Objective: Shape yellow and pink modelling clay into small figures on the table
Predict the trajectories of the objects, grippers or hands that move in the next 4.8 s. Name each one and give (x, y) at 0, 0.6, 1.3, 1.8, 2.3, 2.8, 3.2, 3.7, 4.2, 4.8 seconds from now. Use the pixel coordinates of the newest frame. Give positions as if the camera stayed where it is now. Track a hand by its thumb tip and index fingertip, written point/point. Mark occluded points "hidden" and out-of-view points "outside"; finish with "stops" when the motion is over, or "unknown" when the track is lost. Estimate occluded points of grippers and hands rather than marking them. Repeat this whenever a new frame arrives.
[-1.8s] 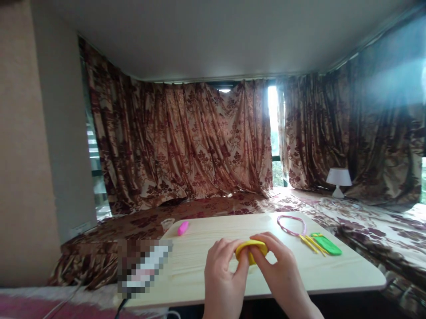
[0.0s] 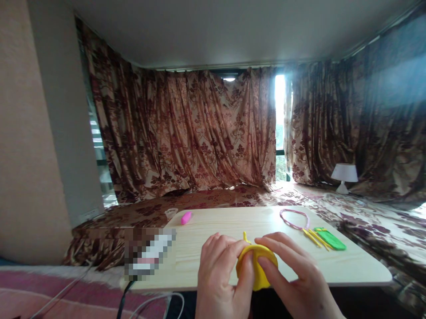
yellow clay dome: (258, 265) (264, 262) (261, 267) (256, 269) (255, 268) (257, 272) (254, 269) (256, 268) (260, 267) (261, 274)
left hand: (248, 254)/(255, 252) (254, 258)/(258, 250) (257, 269)/(265, 259) (252, 268)/(259, 256) (250, 267)/(254, 253) (253, 270)/(258, 255) (251, 268)/(256, 254) (251, 267)/(258, 260) (254, 268)/(262, 263) (260, 265)/(267, 258)
right hand: (264, 257)/(254, 245) (269, 254)/(262, 243) (270, 267)/(258, 258) (276, 269)/(260, 262) (276, 272)/(265, 261) (281, 275)/(264, 262) (273, 268)/(256, 263) (270, 266)/(255, 253) (267, 265)/(258, 248) (266, 268)/(257, 254)

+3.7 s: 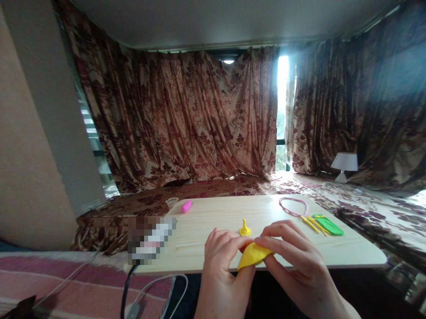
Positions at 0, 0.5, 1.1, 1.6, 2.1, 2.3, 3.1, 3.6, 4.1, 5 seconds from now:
yellow clay dome: (254, 255) (258, 254) (259, 261) (255, 256) (259, 263) (261, 264) (258, 267) (260, 267) (261, 268) (255, 260)
left hand: (250, 254)/(256, 247) (252, 255)/(261, 250) (259, 252)/(266, 245) (257, 249)/(259, 238) (261, 253)/(268, 244) (262, 255)/(271, 248) (260, 258)/(267, 251) (262, 258)/(268, 250) (262, 258)/(268, 246) (251, 261)/(259, 247)
right hand: (269, 253)/(254, 241) (267, 252)/(257, 236) (265, 255)/(256, 241) (266, 250)/(257, 241) (265, 254)/(256, 241) (267, 253)/(256, 244) (266, 261)/(253, 246) (267, 259)/(251, 248) (268, 258)/(254, 241) (275, 263)/(259, 256)

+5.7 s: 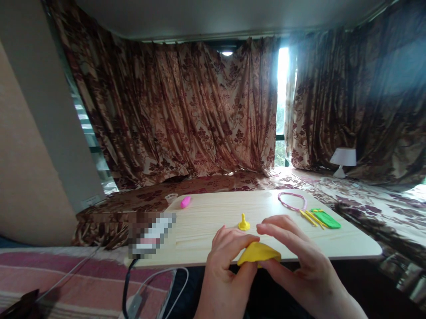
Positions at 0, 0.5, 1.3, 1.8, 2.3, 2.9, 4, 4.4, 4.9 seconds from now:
yellow clay dome: (258, 253) (256, 260) (256, 257) (260, 265) (257, 260) (261, 266) (259, 263) (259, 266) (257, 261)
left hand: (252, 254)/(263, 244) (260, 256)/(263, 246) (253, 257)/(260, 240) (263, 259)/(265, 247) (251, 258)/(261, 241) (262, 256)/(270, 256) (260, 255)/(268, 250) (257, 260)/(267, 255) (257, 258)/(261, 246)
right hand: (270, 257)/(258, 234) (274, 259)/(257, 257) (273, 257)/(261, 251) (276, 261)/(259, 260) (277, 256)/(268, 254) (268, 256)/(254, 247) (269, 256)/(254, 243) (270, 264)/(256, 252) (276, 260)/(260, 252)

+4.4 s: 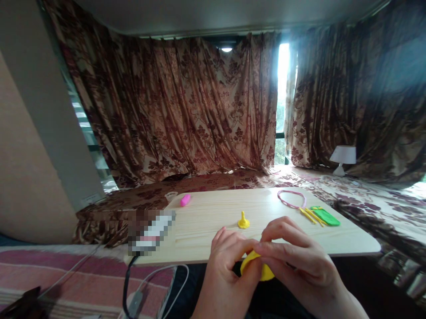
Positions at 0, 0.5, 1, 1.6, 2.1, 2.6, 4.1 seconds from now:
yellow clay dome: (258, 265) (256, 260) (260, 265) (259, 261) (261, 263) (261, 264) (260, 248)
left hand: (256, 259)/(266, 254) (256, 257)/(260, 245) (262, 260)/(273, 264) (258, 254)/(261, 240) (262, 249)/(265, 242) (260, 249)/(269, 254) (252, 241)/(256, 236)
right hand: (269, 263)/(255, 252) (275, 259)/(259, 251) (270, 262)/(256, 248) (269, 248)/(262, 240) (267, 249)/(257, 237) (267, 246)/(259, 244) (263, 238)/(259, 242)

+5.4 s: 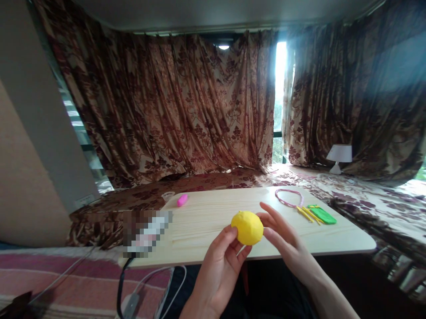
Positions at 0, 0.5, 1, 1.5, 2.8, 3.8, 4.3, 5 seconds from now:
yellow clay dome: (247, 228) (253, 239) (256, 245) (232, 236) (224, 229) stops
pink clay log: (182, 200) (182, 200) (182, 200) (182, 200) (185, 195) (233, 231) (238, 230) (200, 206)
left hand: (235, 230)/(238, 223) (248, 240)/(254, 227) (253, 241)/(260, 237) (232, 224)/(231, 221) (191, 193)/(188, 191) (240, 224)/(245, 223) (243, 227)/(248, 229) (206, 201)/(204, 198)
right hand: (266, 232)/(262, 206) (266, 231)/(259, 208) (262, 231)/(253, 221) (255, 226)/(251, 219) (259, 221)/(256, 222) (247, 229)/(243, 227) (248, 227)/(247, 228) (259, 218)/(255, 217)

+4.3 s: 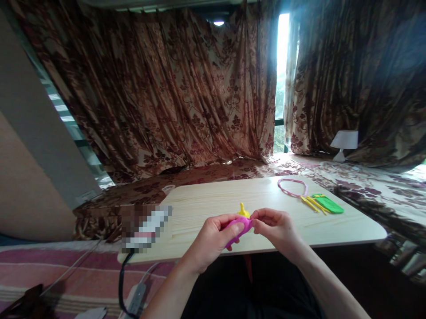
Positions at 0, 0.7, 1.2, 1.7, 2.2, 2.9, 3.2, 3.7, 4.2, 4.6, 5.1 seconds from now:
pink clay log: (238, 229) (199, 199) (192, 203) stops
small pink clay piece: (254, 222) (254, 226) (254, 229) (254, 233) hidden hidden hidden hidden hidden (247, 232) (252, 234)
left hand: (245, 222)/(250, 223) (205, 193)/(202, 190) (254, 228)/(264, 226) (247, 228)/(255, 226) (231, 218)/(248, 211) (226, 217)/(242, 208) (229, 218)/(245, 209) (230, 219)/(246, 209) (234, 220)/(249, 213) (245, 229)/(250, 224) (252, 240)/(253, 225)
right hand: (250, 222)/(249, 222) (261, 211)/(258, 210) (259, 229)/(257, 229) (255, 229)/(250, 228) (247, 235)/(234, 224) (247, 236)/(235, 218) (244, 237)/(231, 222) (247, 239)/(234, 222) (249, 236)/(234, 220) (253, 235)/(240, 224) (259, 236)/(251, 232)

